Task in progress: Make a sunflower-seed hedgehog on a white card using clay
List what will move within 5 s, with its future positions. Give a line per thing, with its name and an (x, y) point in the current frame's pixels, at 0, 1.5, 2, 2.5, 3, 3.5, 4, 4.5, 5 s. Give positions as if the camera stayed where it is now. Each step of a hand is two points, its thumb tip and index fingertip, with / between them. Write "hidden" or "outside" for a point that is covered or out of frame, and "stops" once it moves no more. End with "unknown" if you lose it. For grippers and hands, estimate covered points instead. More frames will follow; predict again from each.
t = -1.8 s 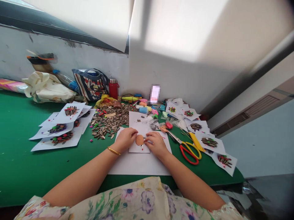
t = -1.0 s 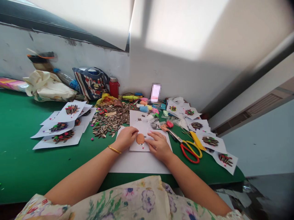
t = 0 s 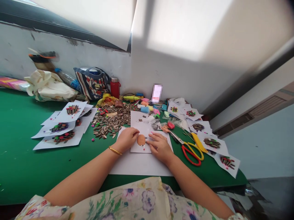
pink plastic sculpting tool: hidden hidden hidden (156, 136) (153, 134) (152, 134) (150, 136) stops
left hand: (137, 134)/(140, 134) (137, 134)/(140, 134) (137, 134)/(140, 134) (144, 156)/(146, 132) (137, 147)/(139, 127) (142, 151)/(143, 131) (145, 149)/(146, 137) stops
right hand: (152, 145)/(146, 142) (151, 142)/(146, 138) (151, 142)/(147, 136) (156, 135)/(155, 134) (154, 133)/(153, 135) (155, 135)/(150, 133) (152, 137)/(147, 134) stops

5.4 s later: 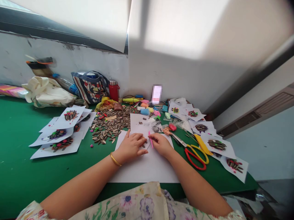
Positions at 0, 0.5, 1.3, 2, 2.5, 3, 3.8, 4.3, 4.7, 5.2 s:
pink plastic sculpting tool: (151, 139) (151, 140) (151, 141) (154, 142) stops
right hand: (153, 140)/(148, 137) (152, 141)/(148, 137) (150, 141)/(148, 138) (156, 142)/(151, 140) (156, 144)/(151, 142) (153, 143)/(150, 141) (151, 142)/(148, 142) (152, 142)/(148, 142) (152, 142)/(149, 142) (154, 142)/(151, 142)

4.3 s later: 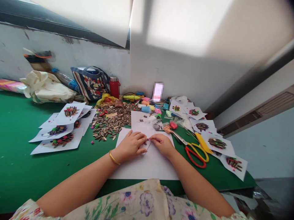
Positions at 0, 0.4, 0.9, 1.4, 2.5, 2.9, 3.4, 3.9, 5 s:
left hand: (147, 151)/(149, 140) (148, 152)/(150, 140) (148, 152)/(149, 140) (147, 151)/(148, 140) (142, 154)/(144, 144) (142, 155)/(147, 146) stops

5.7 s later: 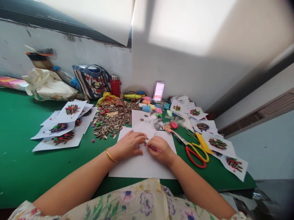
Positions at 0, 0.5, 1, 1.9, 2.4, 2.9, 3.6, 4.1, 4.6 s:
pink plastic sculpting tool: (153, 148) (152, 148) (153, 147) (156, 141) (158, 140) (156, 140) (156, 143) stops
left hand: (142, 154)/(147, 142) (142, 154)/(147, 142) (142, 154)/(147, 142) (142, 154)/(148, 142) (144, 153)/(149, 136) (144, 146)/(147, 137) (149, 152)/(149, 137) (149, 152)/(149, 138) (149, 155)/(152, 144)
right hand: (150, 148)/(148, 148) (149, 147)/(147, 147) (152, 147)/(150, 148) (154, 140)/(153, 141) (155, 139)/(152, 137) (154, 140)/(150, 135) (155, 143)/(152, 142) (155, 143)/(152, 143) (158, 146)/(155, 146)

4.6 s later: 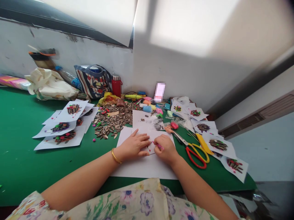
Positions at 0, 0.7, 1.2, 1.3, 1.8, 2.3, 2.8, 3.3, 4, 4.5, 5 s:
small white card with orange clay hedgehog: (145, 142) (145, 142) (145, 142) (145, 142) (144, 138) (144, 138) (143, 138) (143, 138) (141, 136) stops
pink plastic sculpting tool: (158, 145) (156, 150) (159, 143) (159, 142) (158, 142) (157, 141) (160, 140) (160, 146) hidden hidden hidden
left hand: (149, 155)/(153, 144) (149, 156)/(152, 144) (150, 157)/(153, 143) (149, 157)/(153, 141) (140, 146)/(146, 135) (147, 156)/(151, 145) (146, 153)/(149, 147) (142, 152)/(146, 133) (140, 149)/(143, 130) stops
right hand: (158, 146)/(156, 146) (157, 149)/(154, 149) (158, 144)/(155, 143) (158, 142)/(155, 142) (157, 142)/(153, 141) (155, 141)/(153, 141) (159, 139)/(156, 139) (165, 141)/(159, 140) (153, 143)/(149, 136) (151, 144)/(147, 137) (153, 142)/(151, 135)

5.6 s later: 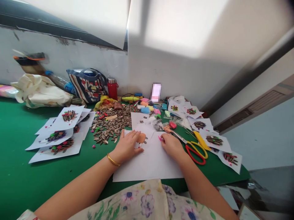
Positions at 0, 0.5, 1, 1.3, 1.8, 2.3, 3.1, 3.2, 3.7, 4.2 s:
striped sunflower seed: hidden hidden hidden hidden (129, 118) (140, 123) (145, 142) (144, 142) hidden hidden
left hand: (142, 149)/(142, 133) (144, 149)/(142, 133) (143, 149)/(142, 133) (144, 148)/(142, 133) (143, 148)/(142, 133) (143, 148)/(142, 133) (143, 143)/(144, 145) (142, 142)/(143, 145) (137, 136)/(139, 139) (136, 136)/(137, 139)
right hand: (163, 141)/(162, 140) (160, 136)/(159, 135) (144, 117)/(144, 116) (147, 113)/(148, 115) (129, 118)/(129, 118) (140, 121)/(142, 124) (146, 144)/(146, 144) (145, 144)/(145, 144) (188, 131)/(188, 130) (182, 130)/(184, 129)

